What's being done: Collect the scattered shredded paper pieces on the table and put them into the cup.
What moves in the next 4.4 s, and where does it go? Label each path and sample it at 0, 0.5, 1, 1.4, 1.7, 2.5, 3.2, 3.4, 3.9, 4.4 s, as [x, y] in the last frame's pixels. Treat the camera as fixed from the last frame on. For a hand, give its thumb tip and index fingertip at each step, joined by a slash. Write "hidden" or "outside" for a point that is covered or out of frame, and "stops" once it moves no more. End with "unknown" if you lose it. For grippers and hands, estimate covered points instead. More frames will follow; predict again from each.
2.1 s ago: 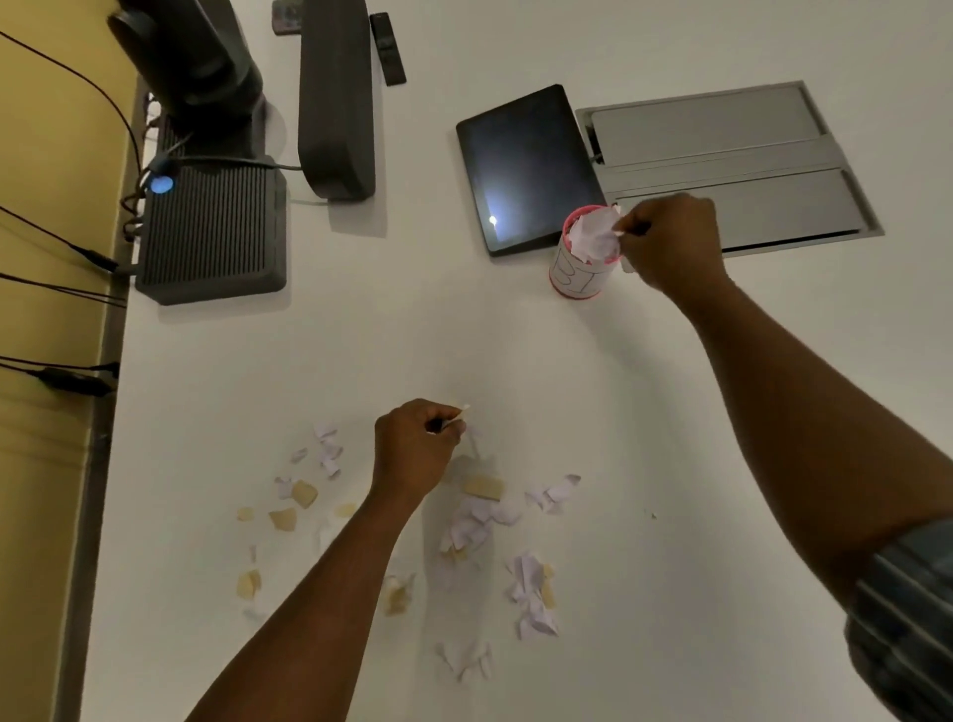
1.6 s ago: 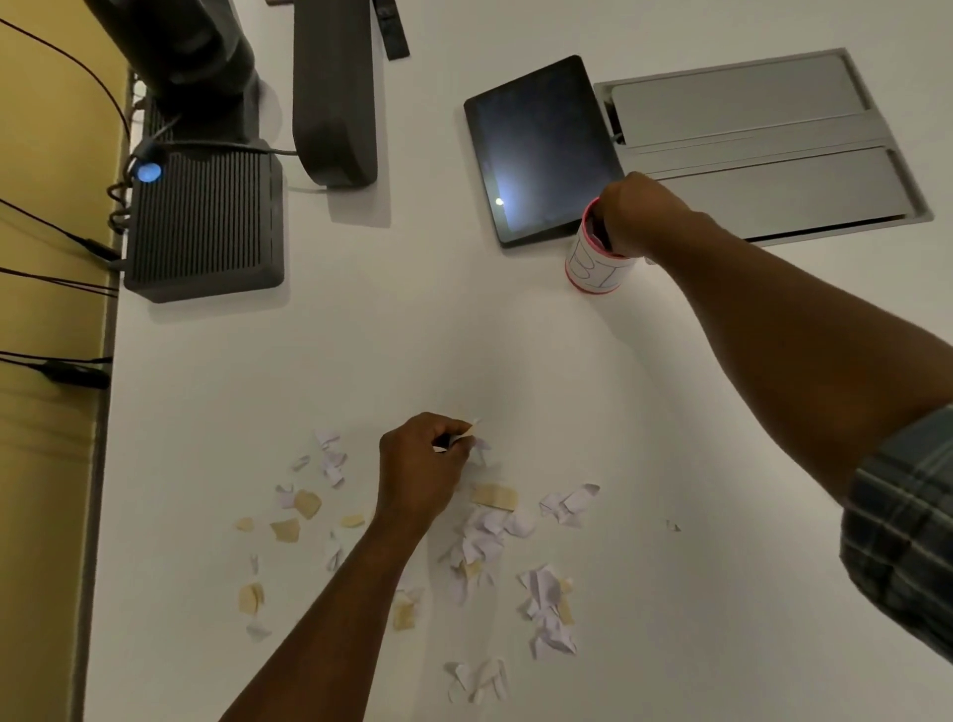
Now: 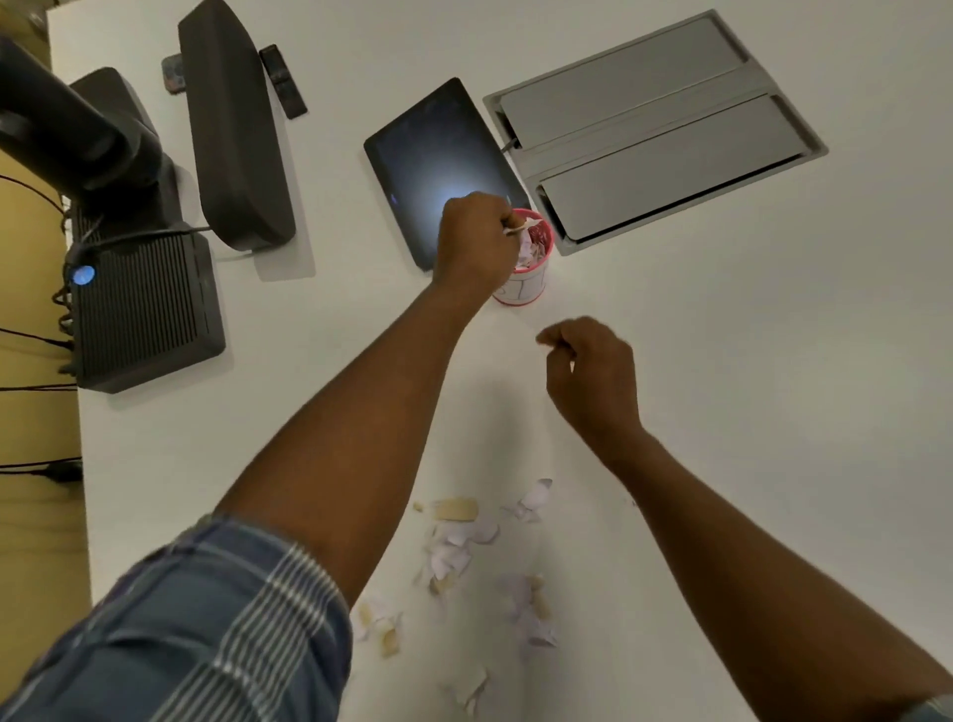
bunch of white paper scraps: [532, 609] [532, 609] [532, 609] [532, 609] [532, 609] [468, 638] [490, 658] [518, 597] [521, 347] [502, 236]
bunch of tan and white paper scraps: [383, 630] [383, 630] [383, 630] [383, 630] [383, 630] [387, 632] [396, 600] [394, 595] [395, 521] [381, 495]
right hand: [564, 351]/[544, 342] [555, 450]/[532, 441] [567, 457]/[551, 442] [605, 505]/[618, 465] [571, 571]/[590, 522] [455, 714]/[463, 614] [500, 668]/[493, 658] [537, 608]/[512, 600] [515, 356]/[509, 337] [498, 258]/[519, 229]

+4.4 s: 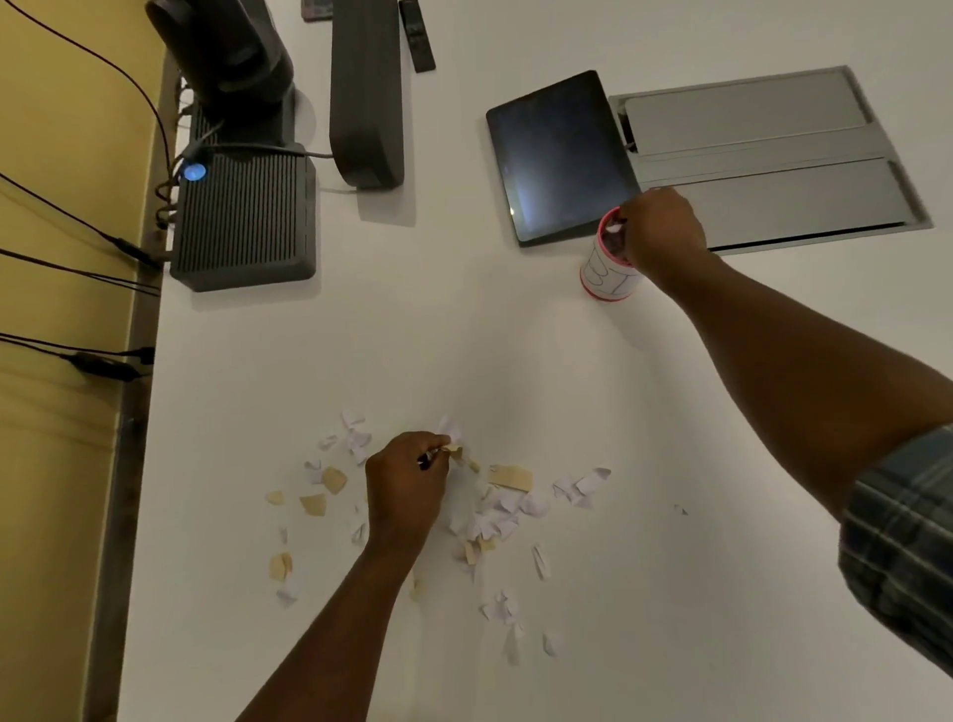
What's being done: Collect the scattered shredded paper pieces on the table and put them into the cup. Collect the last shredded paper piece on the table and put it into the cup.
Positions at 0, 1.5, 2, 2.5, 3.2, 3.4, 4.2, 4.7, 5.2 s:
bunch of tan and white paper scraps: [450, 445] [632, 234] hidden hidden hidden hidden hidden hidden hidden
bunch of white paper shreds: [581, 487] [581, 487] [581, 487] [581, 487] [581, 487] [581, 487] [581, 487] [561, 497] [491, 527]
bunch of tan and white paper scraps: [385, 487] [385, 487] [385, 487] [385, 487] [385, 487] [385, 487] [385, 487] [385, 487] [453, 519]
left hand: [444, 451]/[445, 437] [625, 234]/[624, 222] unknown
right hand: [609, 249]/[635, 226] [647, 399]/[629, 380] [621, 469]/[602, 453] [611, 501]/[603, 475] [618, 539]/[629, 501] [572, 556]/[567, 523] [495, 621]/[501, 571] [557, 516]/[592, 458] [497, 558]/[490, 517]

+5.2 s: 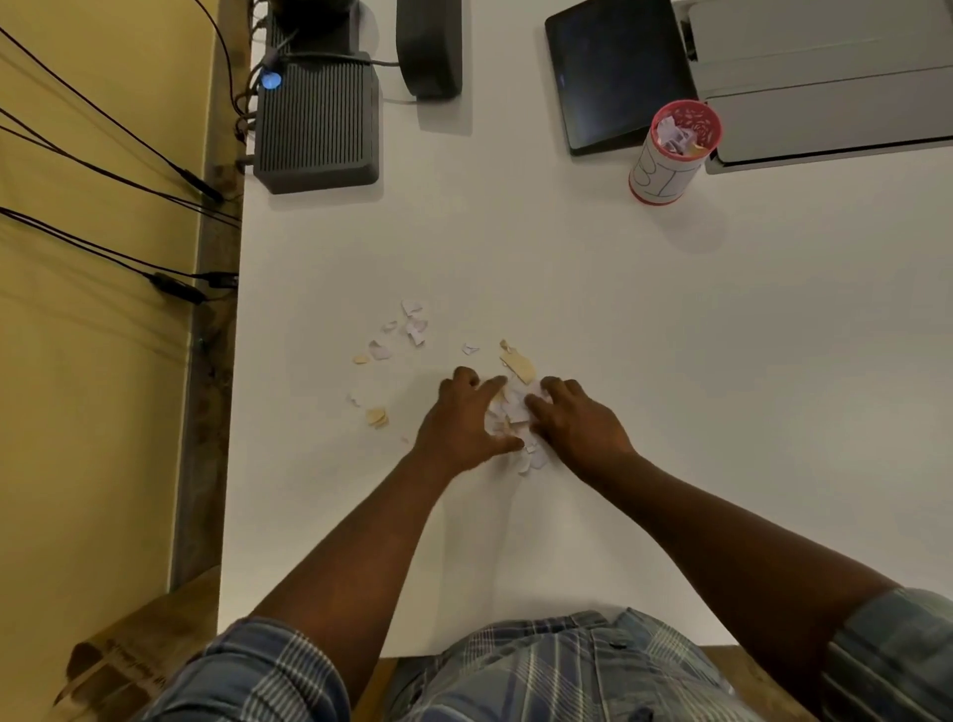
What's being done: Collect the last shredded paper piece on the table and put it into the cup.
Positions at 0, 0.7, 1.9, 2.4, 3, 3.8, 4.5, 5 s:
bunch of white paper shreds: [532, 403] [603, 338] hidden hidden hidden hidden hidden hidden
bunch of tan and white paper scraps: [496, 405] [490, 368] [508, 324] [620, 181] hidden hidden hidden hidden
bunch of tan and white paper scraps: hidden [518, 432] [518, 432] [518, 432] [518, 432] [518, 432] [518, 432] [499, 419]
left hand: [525, 439]/[499, 375] [490, 363]/[498, 360] [507, 312]/[516, 308] [637, 173]/[635, 169] unknown
right hand: [536, 427]/[531, 395] [610, 345]/[607, 344] [672, 138]/[685, 118] [718, 174]/[707, 167] [645, 346]/[636, 330] [605, 367]/[597, 350] [530, 494]/[560, 416] [492, 446]/[499, 398]

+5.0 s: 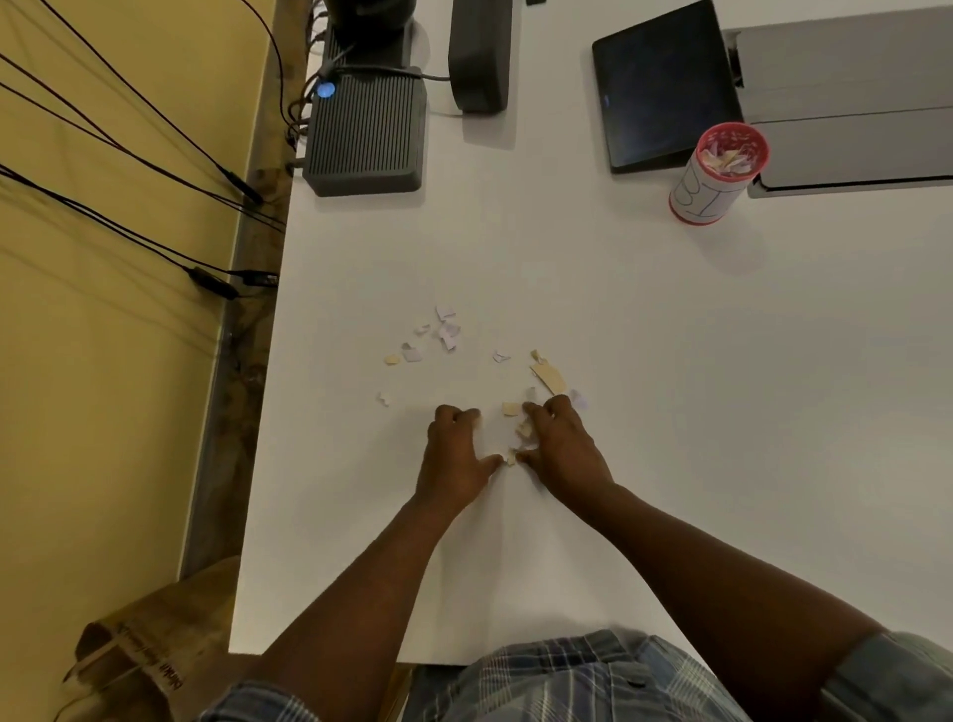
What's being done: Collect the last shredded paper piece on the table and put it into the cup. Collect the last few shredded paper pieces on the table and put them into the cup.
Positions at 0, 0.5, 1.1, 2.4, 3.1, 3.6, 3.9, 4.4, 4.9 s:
bunch of tan and white paper scraps: [526, 429] [563, 404] [611, 371] [715, 158] hidden hidden hidden hidden hidden
tan paper strip with small scraps: [548, 377] [548, 377] [548, 377] [564, 382] [717, 161] [723, 158] [727, 156] stops
left hand: [504, 456]/[474, 410] [500, 428]/[496, 421] [526, 380]/[521, 380] [556, 376]/[568, 377] [711, 164]/[714, 162] [736, 161]/[733, 145] [735, 143]/[743, 123] [522, 364]/[516, 344] [435, 373]/[384, 340]
right hand: [518, 455]/[527, 407] [529, 437]/[521, 429] [622, 376]/[616, 377] [721, 155]/[735, 134] [769, 180]/[777, 157] [714, 328]/[705, 313] [674, 336]/[666, 322] [578, 392]/[591, 354] [552, 397]/[554, 351]

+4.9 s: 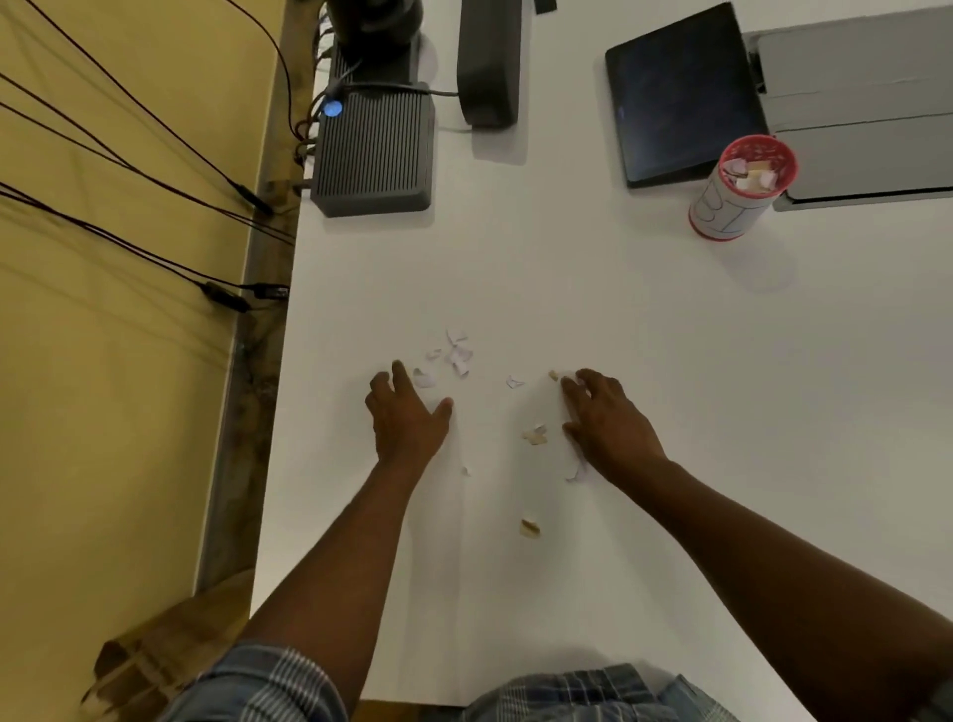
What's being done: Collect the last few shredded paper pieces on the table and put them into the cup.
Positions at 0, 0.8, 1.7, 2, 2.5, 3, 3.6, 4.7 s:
small bunch of paper shreds: hidden hidden [557, 476] [557, 476] [557, 476] [557, 488] [580, 434] [777, 129]
pinch of tan and white scraps: [530, 527] [530, 527] [530, 527] [530, 527] [530, 527] [530, 527] [543, 470] [561, 420]
left hand: [448, 400]/[394, 366] [541, 424]/[541, 410] [524, 456]/[514, 434] [522, 466]/[521, 445] [510, 494]/[501, 468] [549, 549]/[528, 482] [539, 470]/[539, 466] [556, 423]/[564, 420]
right hand: [568, 425]/[570, 377] [578, 397]/[578, 365] [616, 430]/[611, 385] [576, 447]/[558, 410] [601, 487]/[588, 458] [562, 536]/[563, 464] [599, 447]/[591, 439] [779, 141]/[780, 146]

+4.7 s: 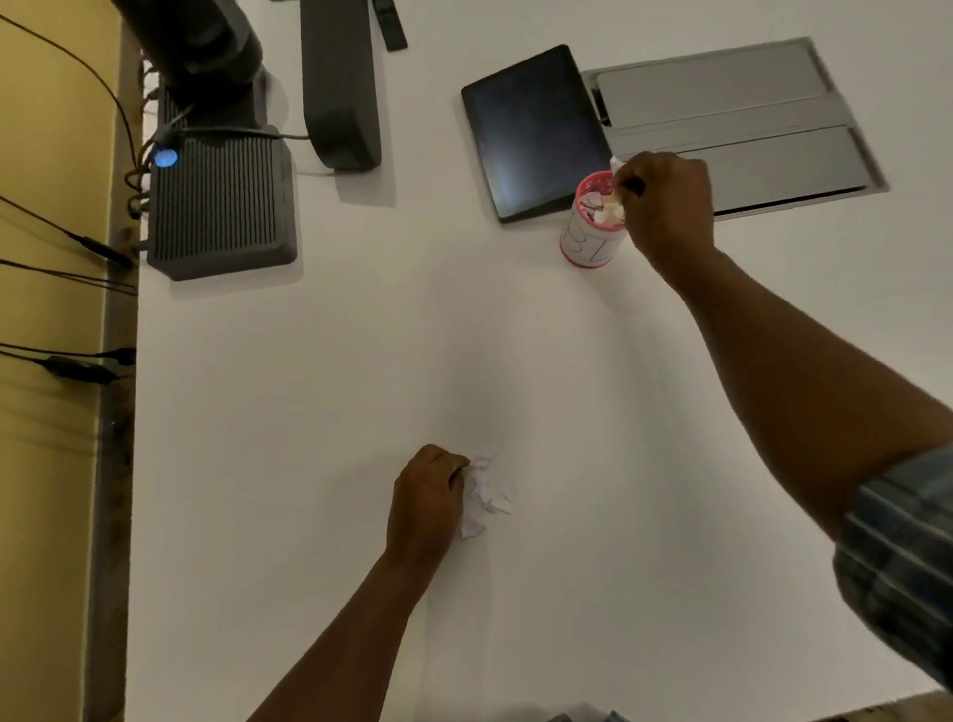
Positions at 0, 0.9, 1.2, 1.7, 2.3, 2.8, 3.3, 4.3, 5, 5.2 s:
pinch of tan and white scraps: [465, 475] [533, 345] [615, 191] hidden hidden hidden hidden hidden hidden hidden
pinch of white paper bits: [493, 499] [493, 499] [493, 499] [493, 499] [469, 501] hidden hidden [637, 190] [623, 174] hidden
pinch of white and tan paper bits: hidden [476, 460] [476, 460] [476, 460] [451, 460] hidden hidden [596, 196] [611, 175] hidden
left hand: [459, 479]/[467, 475] [537, 339]/[539, 334] [605, 182]/[605, 183] [621, 202]/[610, 183] [452, 468]/[447, 428] [477, 511]/[476, 497] [462, 523]/[472, 523] [583, 202]/[585, 201] [607, 170]/[606, 166] [599, 175]/[598, 172]
right hand: [620, 181]/[623, 184] [635, 208]/[641, 191] [591, 362]/[578, 342] [566, 437]/[555, 417] [482, 490]/[458, 446] [497, 527]/[488, 495] [520, 530]/[509, 527] [640, 188]/[636, 183] [624, 169]/[619, 156] [654, 164]/[631, 169]

